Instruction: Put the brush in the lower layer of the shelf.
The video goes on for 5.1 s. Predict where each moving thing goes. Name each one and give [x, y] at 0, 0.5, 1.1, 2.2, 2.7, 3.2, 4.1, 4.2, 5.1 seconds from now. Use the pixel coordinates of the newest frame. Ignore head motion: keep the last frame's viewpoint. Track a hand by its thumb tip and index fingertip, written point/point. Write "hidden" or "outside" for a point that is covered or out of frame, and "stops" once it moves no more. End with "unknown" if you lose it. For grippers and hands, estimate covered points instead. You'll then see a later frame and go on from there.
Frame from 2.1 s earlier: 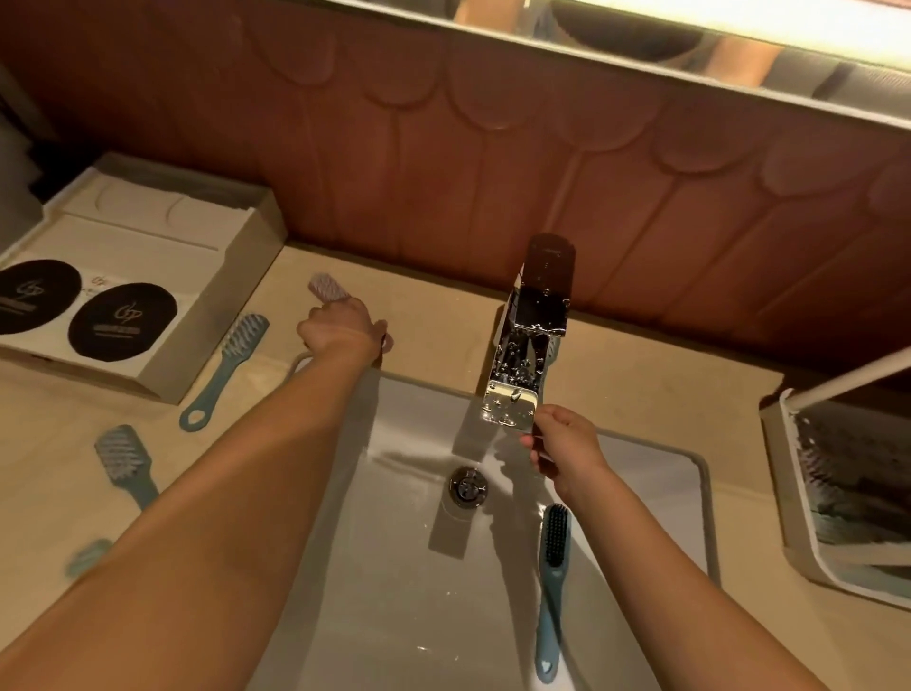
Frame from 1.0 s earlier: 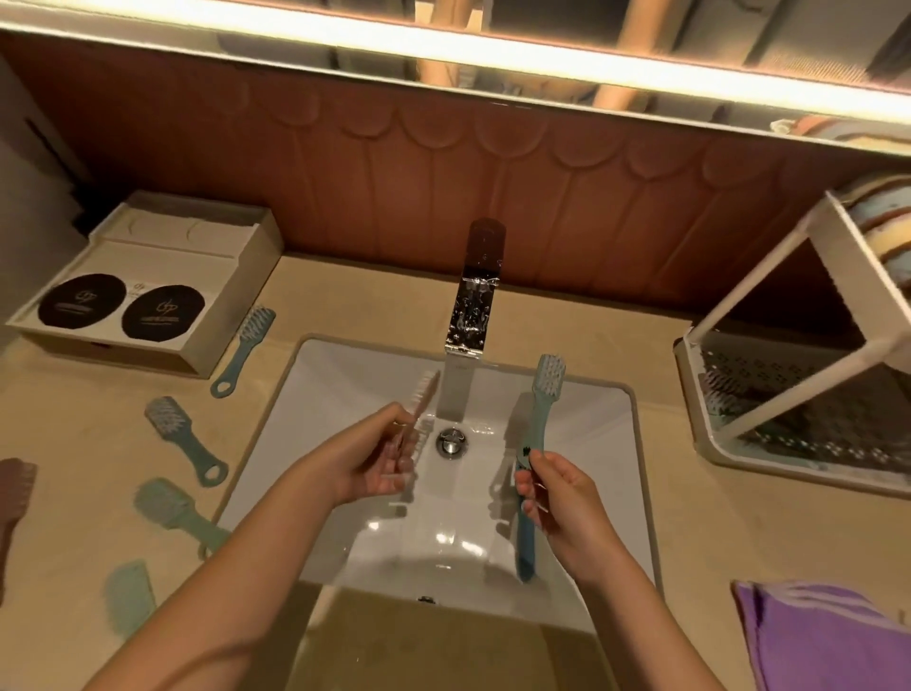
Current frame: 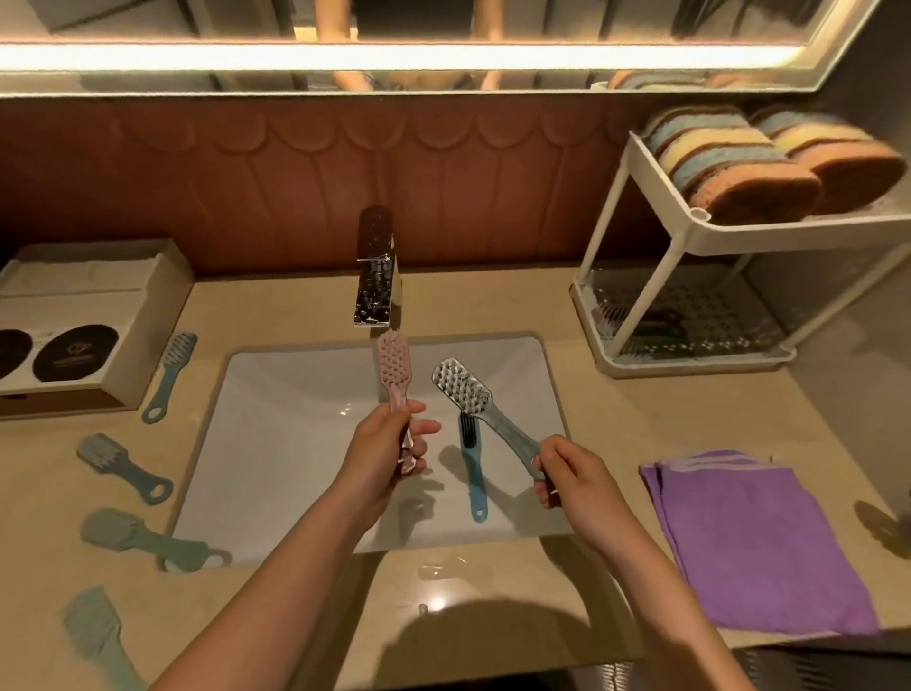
pink brush: [399, 399] [460, 377] [546, 358] [526, 322] [525, 316] [545, 333] [651, 386] [687, 377] [687, 357]
blue brush with white bristles: [494, 416] [551, 418] [639, 393] hidden hidden hidden hidden hidden hidden
left hand: [409, 396]/[426, 408] [496, 391]/[491, 396] [567, 358]/[571, 374] [533, 321]/[544, 334] [529, 320]/[543, 328] [541, 329]/[563, 343] [611, 375]/[618, 390] [626, 352]/[624, 356] [658, 293]/[650, 289]
right hand: [538, 450]/[534, 473] [612, 410]/[604, 388] [615, 389]/[612, 367] unknown

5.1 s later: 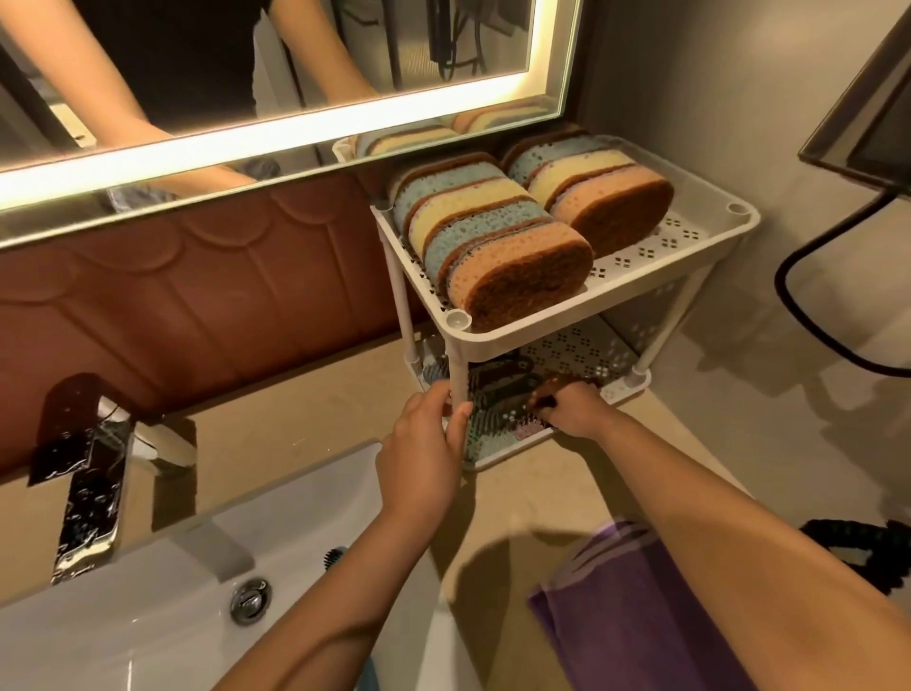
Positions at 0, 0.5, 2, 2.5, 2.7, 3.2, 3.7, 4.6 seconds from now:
green brush: hidden hidden outside outside outside outside outside [359, 602]
light green brush: hidden hidden outside outside outside outside outside [257, 651]
left hand: [466, 394]/[461, 384] [458, 509]/[458, 514] outside outside outside outside outside [298, 595]/[281, 581]
right hand: [534, 409]/[526, 408] [516, 429]/[507, 416] outside outside outside outside outside [326, 617]/[324, 548]

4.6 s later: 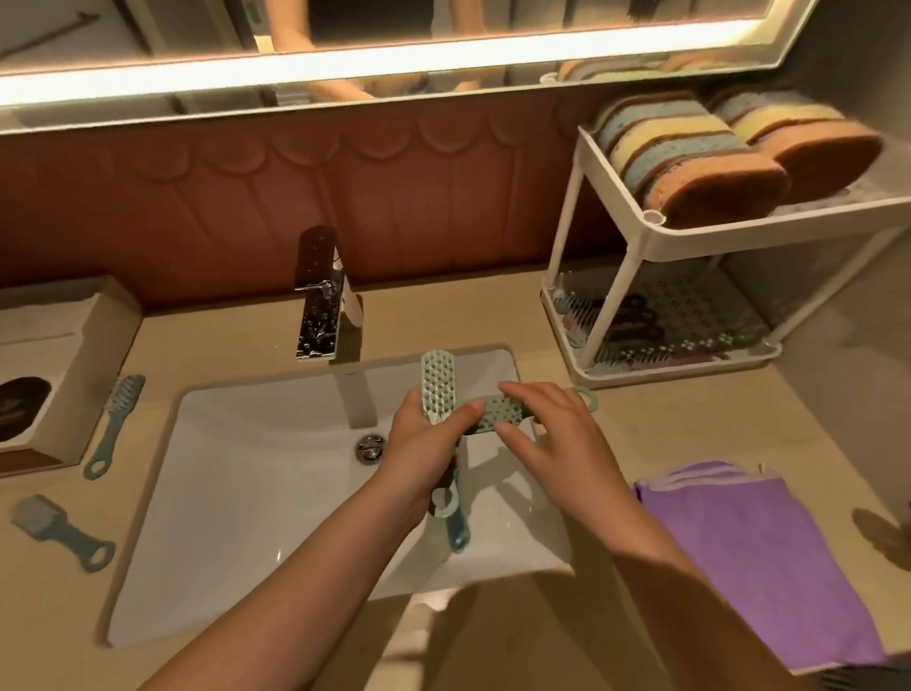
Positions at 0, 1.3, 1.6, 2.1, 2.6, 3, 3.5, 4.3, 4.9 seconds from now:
green brush: [530, 407] [639, 332] [643, 342] [667, 340] [667, 340] hidden hidden hidden hidden
light green brush: [441, 427] [525, 409] [535, 406] [587, 405] [645, 411] [697, 362] [669, 315] [650, 318] hidden
left hand: [478, 398]/[460, 391] [529, 371]/[543, 379] [542, 372]/[554, 381] [580, 387]/[572, 380] [593, 376]/[595, 399] [621, 355]/[601, 352] [615, 327]/[605, 320] [615, 325]/[603, 316] [516, 448]/[504, 432]
right hand: [496, 417]/[496, 376] [656, 342]/[646, 330] [662, 343]/[648, 332] [599, 389]/[581, 376] [621, 398]/[611, 379] [678, 354]/[674, 339] [666, 310]/[665, 303] [655, 322]/[650, 307] [549, 413]/[542, 404]

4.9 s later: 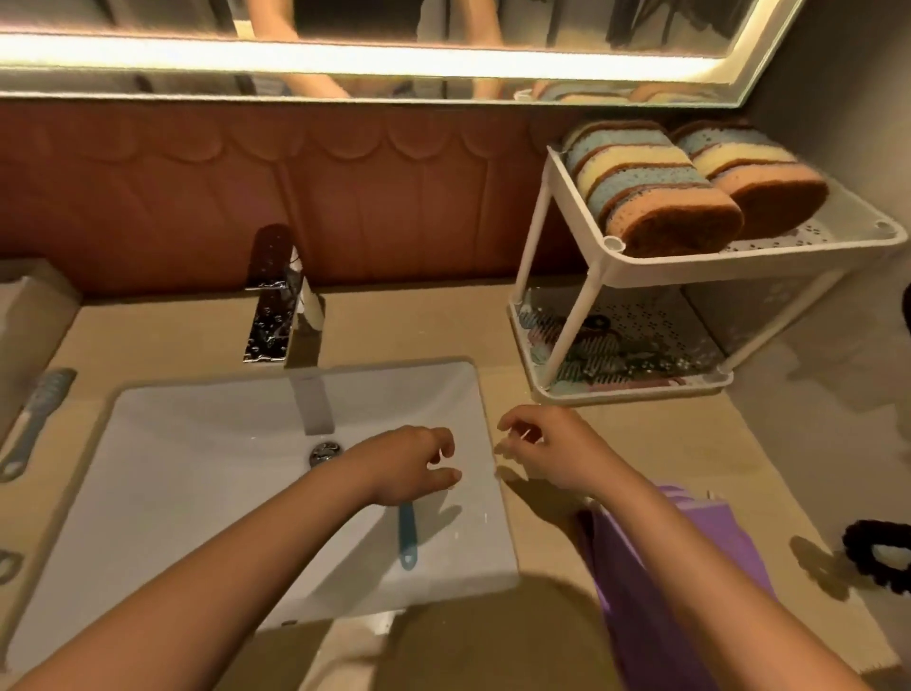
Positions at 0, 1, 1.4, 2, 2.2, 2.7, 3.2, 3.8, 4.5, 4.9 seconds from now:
blue brush with white bristles: [34, 423] [34, 423] [34, 423] [27, 429] [17, 431] [17, 442] [184, 472] [384, 494] [586, 431] [633, 350]
grey-blue brush with white bristles: [6, 566] [6, 566] [6, 566] outside [1, 554] [25, 541] [155, 522] [301, 486] [475, 431] [497, 418]
left hand: [463, 470]/[453, 452] outside outside outside outside outside [76, 504]/[137, 505] [312, 484]/[309, 477] [498, 407]/[501, 420] [510, 399]/[519, 417]
right hand: [498, 435]/[492, 425] [33, 554]/[47, 537] outside outside outside [15, 423]/outside [231, 466]/[200, 431] [433, 483]/[411, 449] [555, 426]/[556, 400] [626, 348]/[628, 339]

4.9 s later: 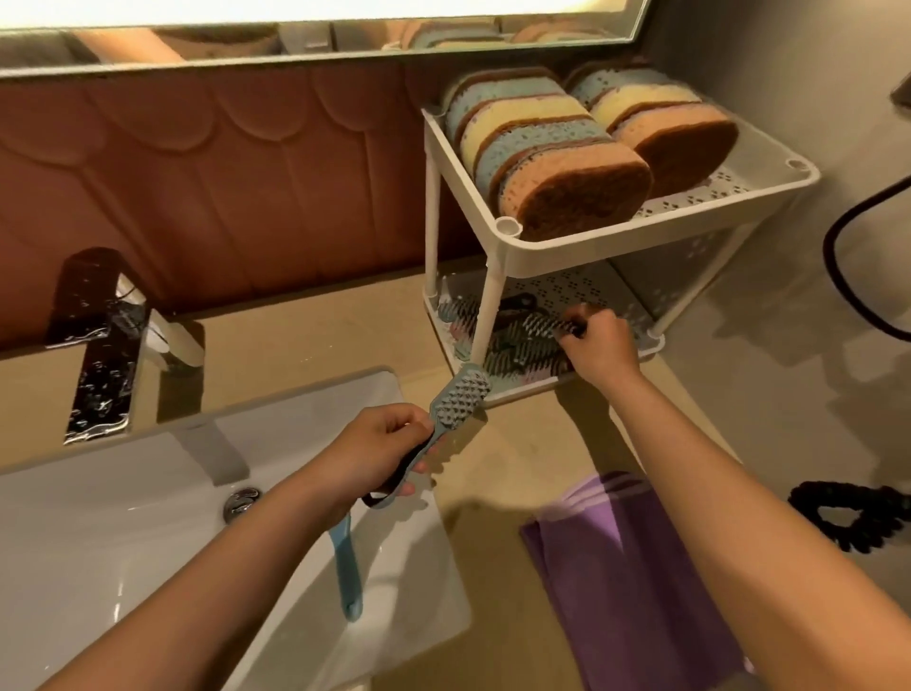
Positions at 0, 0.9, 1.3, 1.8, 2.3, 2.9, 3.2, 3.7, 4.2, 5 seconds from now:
blue brush with white bristles: [565, 329] [536, 309] [544, 311] [544, 311] [544, 311] hidden hidden hidden hidden hidden
grey-blue brush with white bristles: [427, 435] [434, 436] [453, 446] [503, 453] [574, 366] [540, 298] hidden hidden hidden hidden
left hand: [431, 419]/[442, 440] [431, 417]/[452, 436] [448, 439]/[463, 457] [503, 443]/[514, 468] [509, 317]/[502, 300] [502, 318]/[493, 308] [497, 319]/[493, 317] [499, 321]/[500, 313] [481, 368]/[473, 366] [24, 656]/[51, 591]
right hand: [557, 329]/[559, 318] [536, 309]/[527, 299] [524, 406]/[512, 388] [514, 416]/[518, 388] [564, 357]/[575, 345] [537, 291]/[537, 288] [527, 279]/[526, 270] [534, 283]/[522, 282] [531, 343]/[519, 334] [135, 593]/[146, 565]

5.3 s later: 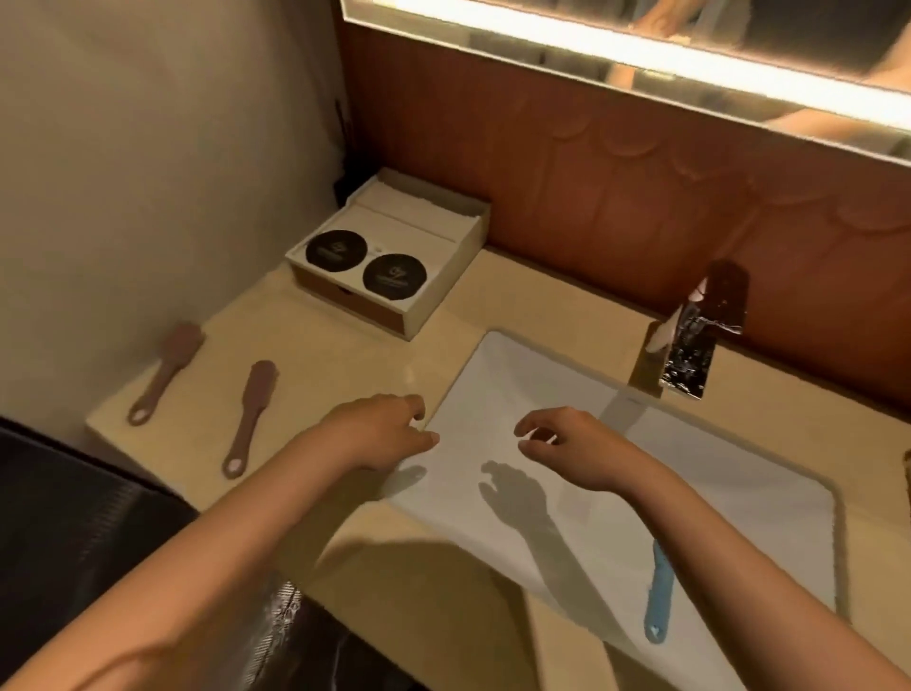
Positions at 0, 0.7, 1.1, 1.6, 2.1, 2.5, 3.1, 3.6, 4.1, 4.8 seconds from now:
dusty pink brush: [251, 416] [243, 419] [295, 404] [323, 380] [348, 386] [407, 432] [705, 562] outside outside outside
dusty pink brush: [165, 372] [165, 372] [165, 372] [165, 372] [168, 368] [303, 404] [587, 521] [854, 634] outside outside
left hand: [438, 433]/[422, 411] [245, 434]/[225, 437] [294, 427]/[302, 445] [204, 391]/[191, 382] [160, 372]/[153, 379] [298, 406]/[316, 406] [589, 527]/[598, 518] [861, 641]/[885, 638] outside outside
right hand: [518, 437]/[511, 430] [329, 447]/[323, 456] [297, 405]/[286, 423] [324, 367]/[314, 379] [345, 371]/[335, 380] [414, 428]/[395, 441] [699, 548]/[697, 512] outside outside outside

